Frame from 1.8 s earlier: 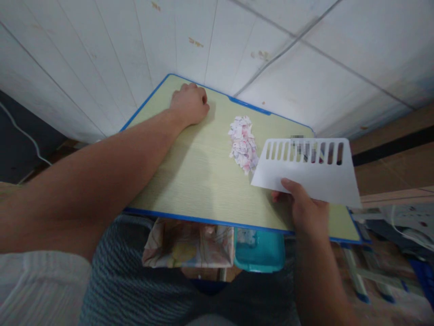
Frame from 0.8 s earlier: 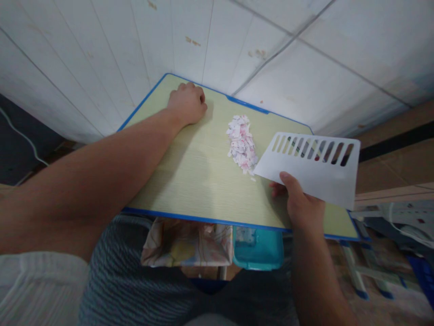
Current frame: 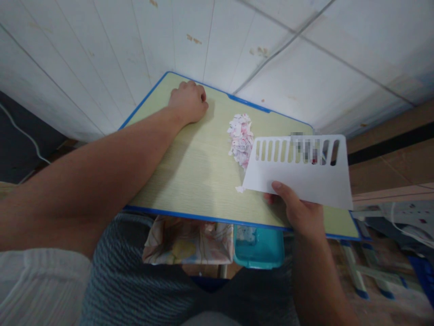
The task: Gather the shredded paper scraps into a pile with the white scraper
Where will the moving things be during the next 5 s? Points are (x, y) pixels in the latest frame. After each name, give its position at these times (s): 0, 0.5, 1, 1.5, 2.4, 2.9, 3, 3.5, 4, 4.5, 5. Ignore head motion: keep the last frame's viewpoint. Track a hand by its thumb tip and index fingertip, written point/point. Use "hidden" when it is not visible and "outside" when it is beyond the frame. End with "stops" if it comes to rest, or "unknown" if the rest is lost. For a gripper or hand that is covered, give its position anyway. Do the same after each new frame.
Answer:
white slotted plastic scraper: (298, 169) (298, 171) (306, 176) (303, 176) (299, 183) (299, 181) (297, 182) (300, 184) (310, 169) (302, 166) (301, 164)
small clump of white paper scraps: (240, 189) (238, 198) (256, 213) (260, 219) (259, 222) (259, 224) (259, 225) (264, 230) hidden hidden hidden
right hand: (271, 181)/(275, 201) (270, 187)/(275, 202) (286, 194)/(292, 197) (287, 191)/(293, 195) (286, 199)/(290, 202) (283, 197)/(291, 210) (281, 198)/(288, 206) (290, 199)/(292, 194) (283, 176)/(284, 184) (276, 175)/(273, 190) (273, 173)/(273, 184)

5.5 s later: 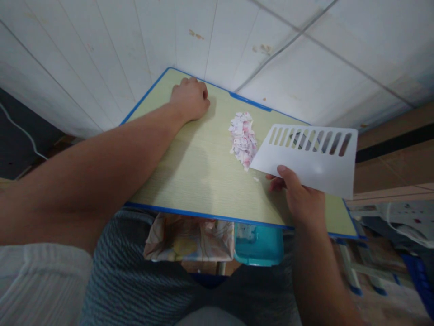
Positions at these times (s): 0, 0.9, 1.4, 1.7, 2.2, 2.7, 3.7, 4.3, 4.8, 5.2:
white slotted plastic scraper: (308, 158) hidden hidden (315, 169) (310, 170) (301, 168) (292, 185) (298, 195) (301, 201) (296, 197)
small pink paper scrap: hidden (254, 176) (254, 176) (254, 176) (247, 180) (243, 184) (236, 204) (236, 211) (232, 211) (228, 211)

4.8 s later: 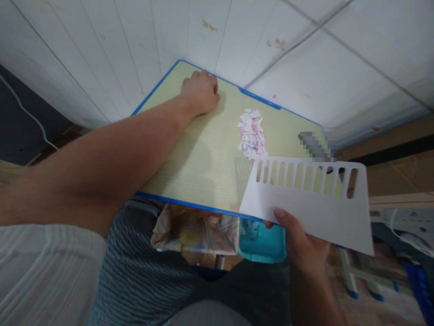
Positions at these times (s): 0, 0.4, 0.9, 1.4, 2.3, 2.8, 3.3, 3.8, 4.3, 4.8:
white slotted plastic scraper: (307, 200) (302, 197) (295, 193) (289, 187) (286, 183) (323, 180) (316, 176) (323, 187) (321, 181) (316, 179)
small white paper scrap: (267, 188) (267, 188) (267, 188) (267, 188) (267, 188) (267, 188) (267, 188) (267, 188) (259, 195) (259, 194)
left hand: (218, 96)/(220, 95) (216, 95)/(218, 96) (216, 96)/(219, 96) (217, 96)/(219, 95) (216, 94)/(215, 94) (221, 92)/(212, 84) (227, 91)/(210, 86) (211, 94)/(208, 94) (211, 95)/(211, 92) (215, 94)/(218, 92)
right hand: (272, 207)/(277, 220) (269, 206)/(272, 222) (265, 205)/(267, 224) (261, 202)/(266, 225) (263, 198)/(265, 217) (300, 186)/(296, 193) (294, 183)/(289, 193) (290, 192)/(289, 212) (294, 189)/(295, 204) (291, 188)/(290, 203)

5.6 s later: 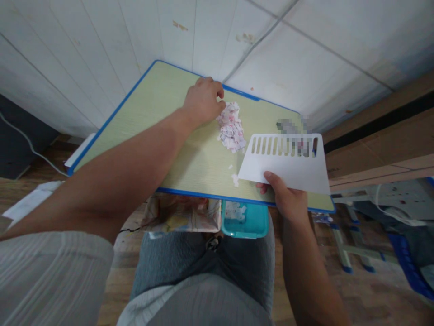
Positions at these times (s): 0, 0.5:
white slotted plastic scraper: (284, 162) (267, 159)
small white paper scrap: (235, 180) (221, 183)
right hand: (265, 172)/(266, 189) (245, 172)/(249, 192)

